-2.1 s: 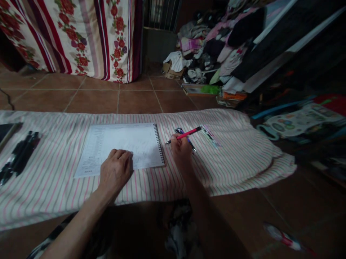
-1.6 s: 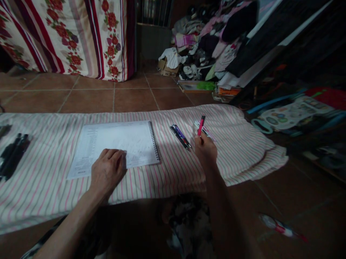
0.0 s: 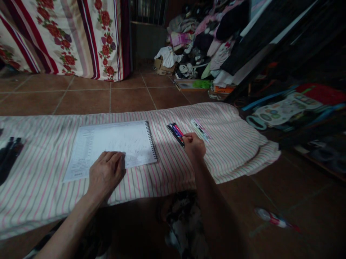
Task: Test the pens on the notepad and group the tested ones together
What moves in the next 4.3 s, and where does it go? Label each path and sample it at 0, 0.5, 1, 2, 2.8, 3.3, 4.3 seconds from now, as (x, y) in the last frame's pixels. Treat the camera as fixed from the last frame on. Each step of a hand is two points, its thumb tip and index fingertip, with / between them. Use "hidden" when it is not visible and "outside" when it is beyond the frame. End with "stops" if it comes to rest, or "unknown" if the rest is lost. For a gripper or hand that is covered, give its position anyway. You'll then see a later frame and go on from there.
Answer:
black pen with clear barrel: hidden hidden hidden hidden (41, 156) (45, 158) (55, 142)
left hand: (122, 159)/(124, 156) (122, 159)/(123, 155) (119, 157)/(124, 155) (15, 169)/(6, 160) (30, 172)/(41, 158) (29, 169)/(34, 157) (54, 148)/(63, 147)
right hand: (185, 137)/(185, 136) (188, 139)/(184, 135) (163, 135)/(162, 131) (122, 155)/(119, 152) (125, 153)/(122, 151) (127, 153)/(123, 152) (127, 151)/(124, 151)

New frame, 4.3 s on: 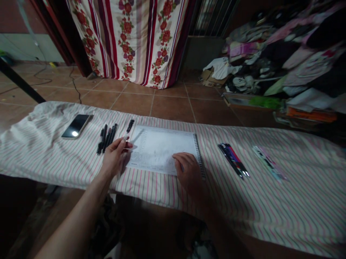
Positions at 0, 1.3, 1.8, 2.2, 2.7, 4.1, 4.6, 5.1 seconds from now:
black pen with clear barrel: (126, 135) (158, 144) (161, 149) (163, 150) (173, 148) (169, 159) (169, 157) (169, 156)
black pen grip and tip section: hidden (170, 151) (174, 152) (174, 151) (186, 150) (177, 156) (178, 154) (178, 152)
left hand: (126, 140)/(128, 139) (163, 149)/(163, 144) (169, 151)/(169, 147) (169, 153)/(170, 148) (164, 145)/(161, 139) (171, 161)/(171, 157) (170, 160)/(171, 152) (169, 159)/(170, 153)
right hand: (176, 160)/(171, 159) (174, 157)/(173, 153) (179, 154)/(178, 152) (181, 154)/(177, 151) (193, 150)/(188, 149) (182, 154)/(181, 157) (185, 152)/(180, 150) (183, 153)/(180, 148)

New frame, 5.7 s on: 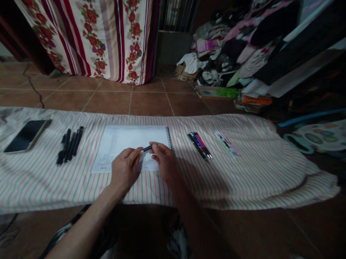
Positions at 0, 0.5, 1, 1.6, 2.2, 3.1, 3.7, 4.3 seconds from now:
black pen with clear barrel: (140, 152) (147, 147) (148, 145) (148, 146) (139, 155) (139, 155) (136, 159) (138, 155)
black pen grip and tip section: (148, 148) (159, 144) (160, 142) (161, 142) (147, 150) (148, 152) (145, 155) (151, 148)
left hand: (140, 154)/(142, 148) (132, 146)/(137, 148) (132, 147)/(135, 146) (136, 150)/(136, 147) (143, 157)/(144, 151) (144, 157)/(144, 157) (141, 158)/(145, 162) (139, 157)/(139, 152)
right hand: (153, 145)/(150, 144) (164, 140)/(163, 140) (164, 140)/(164, 139) (164, 141)/(164, 137) (150, 146)/(147, 144) (151, 146)/(155, 159) (148, 148)/(153, 159) (150, 144)/(154, 155)

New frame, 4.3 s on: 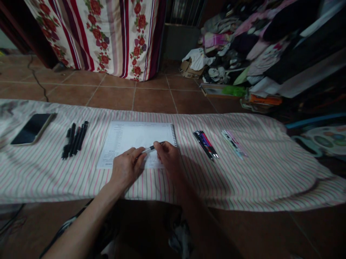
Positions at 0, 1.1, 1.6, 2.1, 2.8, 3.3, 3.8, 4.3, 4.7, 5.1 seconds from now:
black pen with clear barrel: (143, 152) (147, 153) (146, 153) (148, 153) (147, 152) (149, 152) (152, 150) (147, 154) stops
black pen grip and tip section: (156, 145) (160, 144) (159, 143) (160, 144) (158, 144) (162, 144) (166, 142) (158, 144) stops
left hand: (144, 154)/(144, 149) (148, 155)/(149, 153) (148, 154)/(150, 153) (148, 154)/(150, 154) (147, 155)/(148, 155) (151, 155)/(150, 151) (133, 146)/(146, 152) (150, 156)/(150, 154) (149, 156)/(148, 163) (150, 156)/(150, 163)
right hand: (155, 142)/(159, 153) (156, 142)/(155, 146) (157, 142)/(154, 140) (158, 143)/(156, 138) (157, 145)/(156, 139) (160, 142)/(160, 146) (165, 139)/(167, 143) (157, 143)/(157, 146) (155, 145)/(153, 143) (155, 145)/(154, 148)

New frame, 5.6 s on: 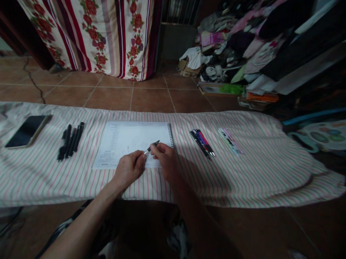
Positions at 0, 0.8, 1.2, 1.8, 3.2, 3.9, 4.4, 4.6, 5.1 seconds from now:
black pen grip and tip section: (154, 145) (154, 146) (154, 146) (157, 144) (156, 143) (159, 141) (166, 140) (169, 139) (169, 139)
left hand: (145, 156)/(147, 162) (146, 156)/(147, 159) (146, 157)/(147, 159) (143, 156)/(145, 158) (145, 155)/(146, 153) (142, 154)/(143, 155) (141, 155)/(141, 156) (140, 155)/(140, 156) (139, 154)/(138, 154)
right hand: (151, 145)/(151, 149) (150, 145)/(152, 142) (150, 146)/(150, 143) (154, 144)/(153, 143) (153, 143)/(152, 143) (158, 140)/(156, 140) (165, 137)/(162, 139) (167, 137)/(165, 139) (169, 137)/(170, 135)

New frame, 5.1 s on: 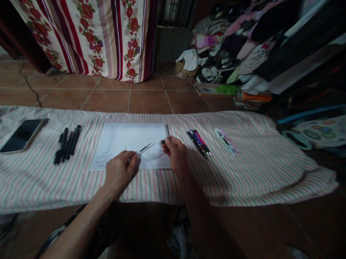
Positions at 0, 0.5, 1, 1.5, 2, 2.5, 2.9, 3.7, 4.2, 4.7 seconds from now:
black pen with clear barrel: (134, 156) (134, 156) (135, 155) (134, 156) (134, 155) (134, 154) (136, 157) (131, 156) (122, 157) (116, 155)
thin pen ink refill: (144, 149) (144, 149) (144, 148) (144, 148) (144, 148) (145, 146) (149, 148) (161, 144) (159, 144) (157, 144)
left hand: (136, 155)/(136, 155) (137, 155)/(136, 155) (136, 155)/(136, 155) (136, 155)/(136, 155) (136, 155)/(136, 155) (137, 153)/(137, 155) (142, 156)/(143, 154) (135, 157)/(138, 151) (128, 156)/(128, 155) (120, 153)/(124, 149)
right hand: (166, 138)/(167, 136) (162, 142)/(165, 136) (161, 144)/(163, 140) (164, 144)/(163, 142) (167, 144)/(164, 140) (146, 146)/(147, 155) (147, 144)/(146, 151) (162, 138)/(159, 143) (161, 138)/(158, 143) (159, 137)/(157, 142)

